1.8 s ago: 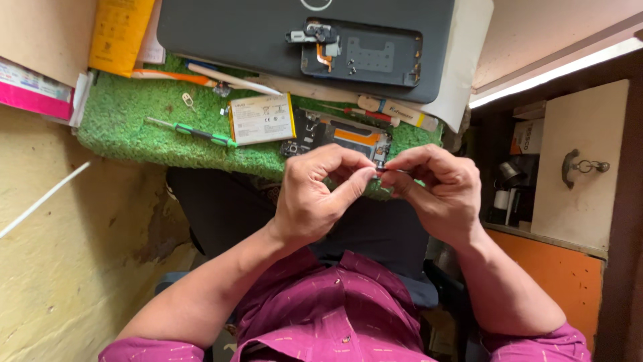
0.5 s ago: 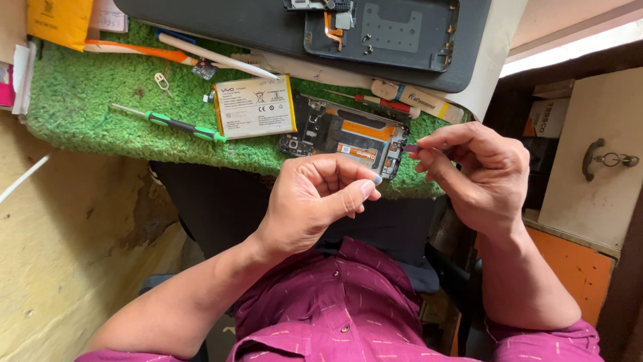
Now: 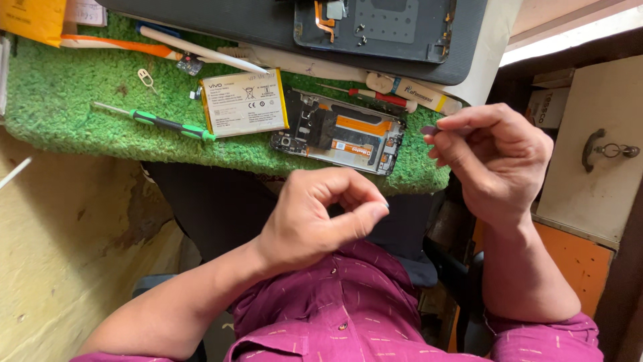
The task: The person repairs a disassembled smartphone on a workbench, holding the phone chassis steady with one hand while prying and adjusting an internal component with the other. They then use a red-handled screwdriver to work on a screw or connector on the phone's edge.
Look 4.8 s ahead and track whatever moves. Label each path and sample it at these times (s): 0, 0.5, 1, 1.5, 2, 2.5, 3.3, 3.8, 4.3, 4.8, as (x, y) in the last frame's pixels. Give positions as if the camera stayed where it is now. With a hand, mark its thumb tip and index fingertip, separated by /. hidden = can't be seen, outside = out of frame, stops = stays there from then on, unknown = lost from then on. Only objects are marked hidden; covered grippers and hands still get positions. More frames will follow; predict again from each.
small flat metal pry blade: (430, 130) (421, 120) (420, 119) (414, 123) (410, 123) (413, 122) (413, 129) (411, 132) (407, 126) (397, 161)
left hand: (377, 214)/(379, 210) (396, 235)/(384, 228) (393, 231)/(390, 226) (392, 239)/(382, 232) (387, 226)/(389, 220) (393, 221)/(373, 223) (398, 236)/(382, 231) (393, 238)/(378, 212) (369, 179)/(369, 159) (369, 181)/(370, 160)
right hand: (440, 132)/(445, 127) (432, 122)/(436, 115) (431, 121)/(435, 115) (426, 125)/(428, 118) (423, 126)/(423, 118) (427, 124)/(426, 118) (426, 131)/(430, 122) (423, 135)/(422, 125) (422, 128)/(423, 121) (410, 172)/(417, 155)

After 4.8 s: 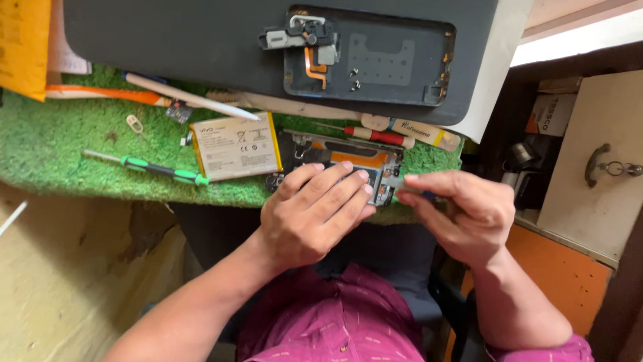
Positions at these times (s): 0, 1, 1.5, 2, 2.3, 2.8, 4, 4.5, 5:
small flat metal pry blade: (396, 182) (390, 187) (387, 194) (384, 202) (386, 204) (387, 207) stops
left hand: (367, 205)/(367, 186) (373, 206)/(369, 186) (372, 212)/(371, 193) (371, 216)/(373, 198) (372, 218)/(373, 199) (372, 220)/(373, 201) (367, 221)/(374, 202) (366, 224)/(373, 203) (369, 218)/(374, 198)
right hand: (409, 193)/(415, 178) (399, 201)/(402, 197) (399, 204)/(394, 198) (395, 208)/(393, 206) (397, 210)/(395, 208) (397, 213)/(394, 212) (401, 217)/(395, 211) (396, 218)/(390, 214) (399, 218)/(395, 216)

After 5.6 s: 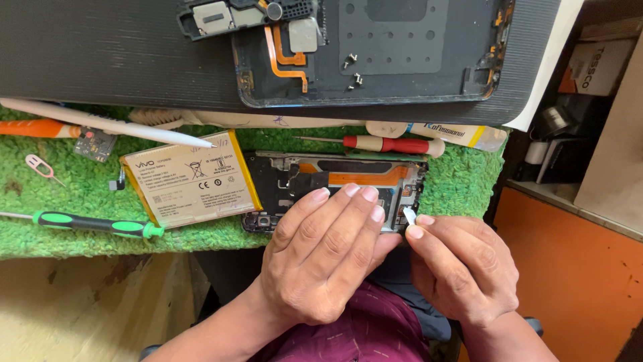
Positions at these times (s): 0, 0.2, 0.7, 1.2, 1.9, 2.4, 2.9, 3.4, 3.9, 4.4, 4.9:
right hand: (420, 223)/(416, 227) (419, 223)/(414, 226) (421, 223)/(415, 226) (416, 224)/(407, 225) (417, 224)/(414, 226) (414, 226)/(408, 225) (411, 225)/(407, 226) (412, 223)/(409, 225) (411, 227)/(410, 227) (404, 231)/(403, 228) (403, 234)/(403, 227)

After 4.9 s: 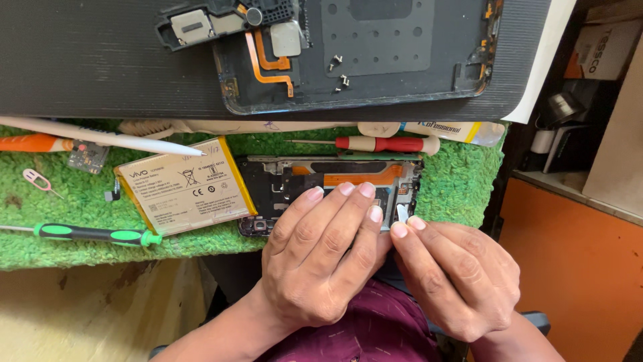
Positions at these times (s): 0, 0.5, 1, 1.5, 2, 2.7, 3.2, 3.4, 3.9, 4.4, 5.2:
right hand: (405, 230)/(403, 225) (401, 230)/(402, 226) (397, 228)/(398, 223) (398, 228)/(400, 226) (414, 235)/(402, 223) (417, 225)/(409, 220) (429, 224)/(410, 217) (418, 218)/(404, 217) (420, 216)/(409, 219) (419, 213)/(414, 217) (416, 214)/(418, 211)

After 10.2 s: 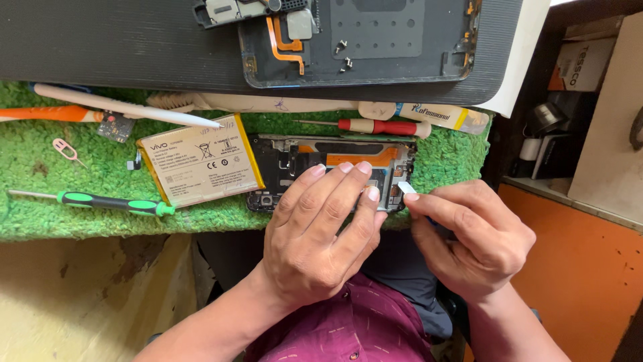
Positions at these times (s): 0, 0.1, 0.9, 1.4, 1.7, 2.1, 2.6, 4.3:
small flat metal pry blade: (407, 188) (409, 189) (418, 187) (412, 195) (403, 199) stops
left hand: (376, 215)/(371, 189) (377, 215)/(372, 190) (375, 218)/(378, 195) (369, 221)/(363, 191) (369, 223)/(364, 193) (366, 225)/(375, 200) (365, 224)/(374, 199) (370, 222)/(372, 200)
right hand: (415, 204)/(419, 195) (419, 208)/(421, 192) (432, 192)/(439, 185) (424, 204)/(437, 191) (416, 206)/(423, 196) (406, 216)/(414, 206) (404, 219)/(404, 212) (404, 216)/(406, 207)

